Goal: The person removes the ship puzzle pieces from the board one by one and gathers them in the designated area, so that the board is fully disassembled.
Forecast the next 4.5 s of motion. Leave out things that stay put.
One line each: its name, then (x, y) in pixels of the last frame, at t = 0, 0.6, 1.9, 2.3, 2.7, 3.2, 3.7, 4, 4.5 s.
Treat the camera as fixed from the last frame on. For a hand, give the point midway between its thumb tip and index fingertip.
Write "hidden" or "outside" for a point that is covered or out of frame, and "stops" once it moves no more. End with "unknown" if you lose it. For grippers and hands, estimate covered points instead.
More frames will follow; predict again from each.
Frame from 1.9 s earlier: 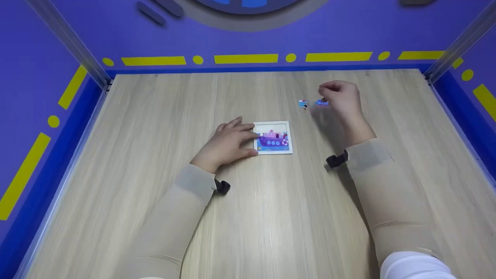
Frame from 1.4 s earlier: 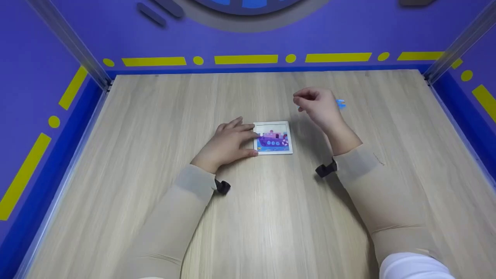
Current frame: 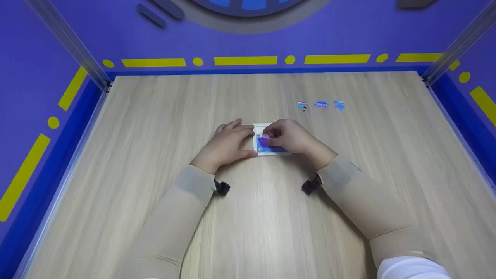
purple ship bow puzzle piece: (263, 140) (263, 140) (263, 140) (262, 139) (263, 137) (277, 125) (300, 119) (307, 117) (306, 119)
right hand: (267, 141) (268, 142) (270, 141) (269, 140) (269, 138) (284, 126) (305, 119) (312, 118) (312, 120)

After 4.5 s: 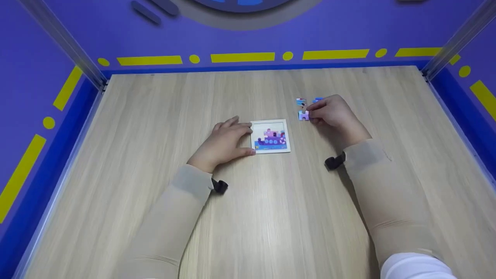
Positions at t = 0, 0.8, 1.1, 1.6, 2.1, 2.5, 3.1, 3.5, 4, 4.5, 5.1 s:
pink ship cabin puzzle piece: (270, 136) (270, 136) (270, 136) (270, 136) (270, 136) (270, 136) (271, 135) (271, 135) (271, 134) (271, 134) (280, 124)
right hand: (310, 116) (310, 115) (309, 114) (293, 117) (272, 138) (274, 138) (274, 138) (274, 138) (274, 137) (273, 133) (284, 124)

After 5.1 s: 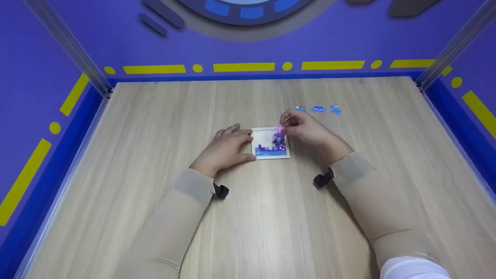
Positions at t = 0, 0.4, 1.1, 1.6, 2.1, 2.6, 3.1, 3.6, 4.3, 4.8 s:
pink ship cabin puzzle piece: (280, 131) (299, 125) (323, 116) (323, 121) (322, 122) (322, 123) hidden hidden (322, 122) (322, 122)
right hand: (284, 131) (301, 125) (326, 117) (326, 122) (326, 123) (325, 123) (310, 122) (287, 136) (280, 146) (281, 145)

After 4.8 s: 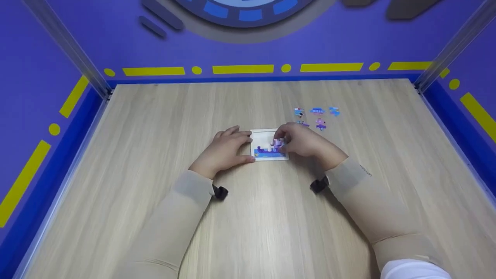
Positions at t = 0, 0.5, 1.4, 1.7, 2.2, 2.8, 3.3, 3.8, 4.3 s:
pink and purple ship stern puzzle piece: (278, 143) (278, 143) (278, 144) (278, 139) (287, 128) (308, 118) (332, 109) (336, 114) (337, 119)
right hand: (280, 147) (279, 147) (279, 145) (279, 142) (289, 131) (317, 118) (338, 110) (343, 115) (344, 118)

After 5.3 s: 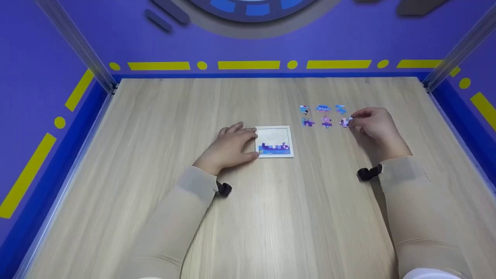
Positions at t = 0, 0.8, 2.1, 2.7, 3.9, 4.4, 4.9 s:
right hand: (352, 122) (350, 117) (287, 119) (273, 135) (269, 151) stops

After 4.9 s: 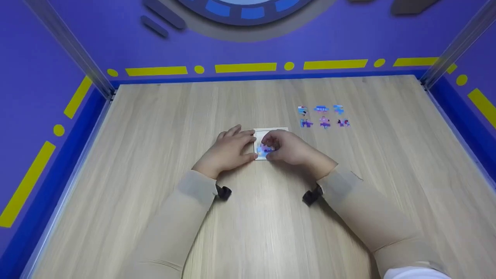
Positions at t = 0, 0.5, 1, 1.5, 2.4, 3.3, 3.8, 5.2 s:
blue sea and hull corner puzzle piece: (263, 151) (263, 151) (263, 152) (263, 151) (263, 144) (294, 134) (304, 134) (307, 137)
right hand: (268, 154) (268, 154) (268, 154) (267, 154) (270, 148) (302, 141) (312, 140) (314, 141)

